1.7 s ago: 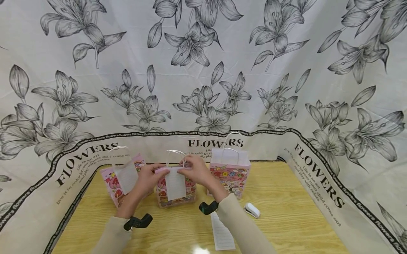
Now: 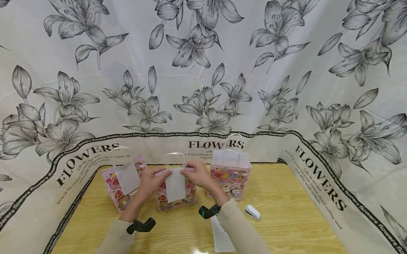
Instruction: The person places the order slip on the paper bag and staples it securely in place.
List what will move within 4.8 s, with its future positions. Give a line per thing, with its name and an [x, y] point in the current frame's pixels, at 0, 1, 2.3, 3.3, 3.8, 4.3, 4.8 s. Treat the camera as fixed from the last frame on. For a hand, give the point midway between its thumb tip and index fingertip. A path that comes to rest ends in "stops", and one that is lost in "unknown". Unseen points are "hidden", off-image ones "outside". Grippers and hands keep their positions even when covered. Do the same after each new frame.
white stapler: [252, 212] hidden [250, 211] [253, 209] [246, 202] [223, 203] [200, 198]
right hand: [188, 171] [234, 174] [257, 205] [258, 206] [250, 199] [226, 199] [205, 194]

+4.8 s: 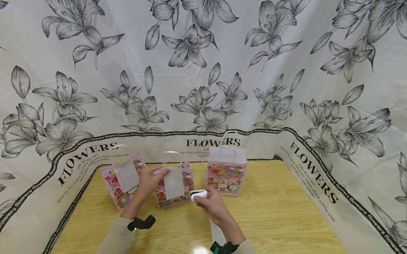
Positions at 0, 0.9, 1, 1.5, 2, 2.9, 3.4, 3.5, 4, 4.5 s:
white stapler: [198, 195] [175, 171] [174, 167] [174, 167] [174, 170] stops
left hand: [176, 169] [175, 169] [174, 169] [176, 169] [175, 170] [183, 170] stops
right hand: [203, 192] [180, 171] [179, 167] [179, 166] [178, 171] [180, 172] [182, 178] stops

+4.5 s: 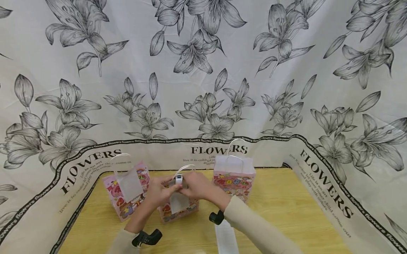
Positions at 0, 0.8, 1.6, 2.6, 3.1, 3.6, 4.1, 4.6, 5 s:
white stapler: [179, 181] [177, 177] [185, 182] [219, 200] [233, 207] [246, 215] [250, 217] [258, 223] [262, 226]
pink patterned paper bag: [179, 202] [177, 200] [178, 198] [178, 187] stops
white order slip: [179, 200] [178, 198] [179, 195] [177, 184] stops
left hand: [187, 180] [186, 177] [181, 179] [183, 170] [174, 166] [175, 189] [181, 206] [191, 219] [198, 224]
right hand: [184, 186] [182, 184] [186, 180] [221, 198] [236, 203] [246, 210] [252, 213] [260, 219] [264, 222]

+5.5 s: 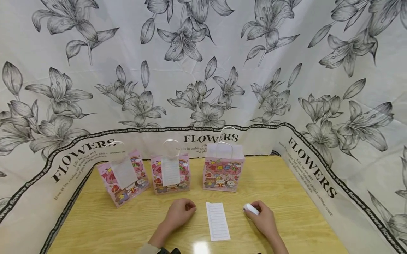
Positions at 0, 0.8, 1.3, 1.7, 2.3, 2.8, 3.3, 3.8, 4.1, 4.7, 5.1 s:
pink patterned paper bag: [223, 168] [223, 168] [223, 168] [223, 168] [223, 169] [220, 171] [219, 177] [217, 180] [218, 182] stops
white order slip: [218, 221] [217, 221] [209, 222] [212, 210] [215, 179] [221, 177] stops
left hand: [203, 207] [215, 206] [211, 203] [212, 192] [215, 169] [221, 165] [219, 164] [218, 159] [220, 165] stops
right hand: [254, 207] [250, 190] [246, 171] [246, 158] [243, 156] [238, 162] [235, 161] [233, 165] stops

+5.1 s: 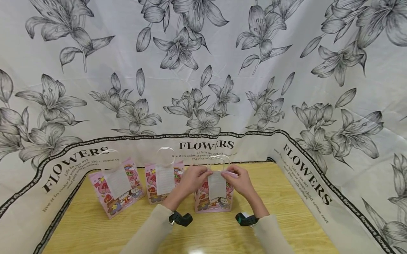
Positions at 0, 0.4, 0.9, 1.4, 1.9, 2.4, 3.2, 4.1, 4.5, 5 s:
white stapler: [246, 217] [246, 217] [246, 217] [248, 219] [247, 210] [237, 201] [219, 180] [216, 168] [215, 170] [218, 172]
right hand: [230, 173] [233, 170] [254, 204] [253, 220] [250, 211] [238, 198] [219, 182] [218, 171] [217, 175] [218, 177]

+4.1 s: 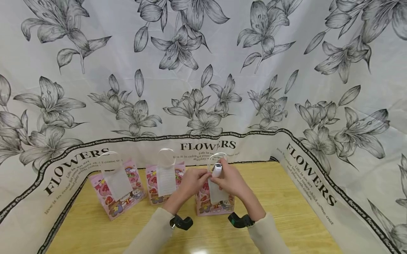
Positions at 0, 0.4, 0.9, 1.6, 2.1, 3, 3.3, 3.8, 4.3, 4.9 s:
white stapler: [217, 170] [215, 173] [218, 175] [218, 175] [217, 176] [216, 176] [214, 175] [217, 178] [222, 183] [217, 194]
white order slip: [217, 190] [217, 190] [217, 191] [218, 193] [220, 193] [217, 192] [215, 192] [215, 190] [215, 183] [215, 182]
right hand: [219, 172] [218, 176] [219, 178] [221, 177] [221, 182] [217, 181] [215, 179] [219, 175] [221, 184] [218, 194]

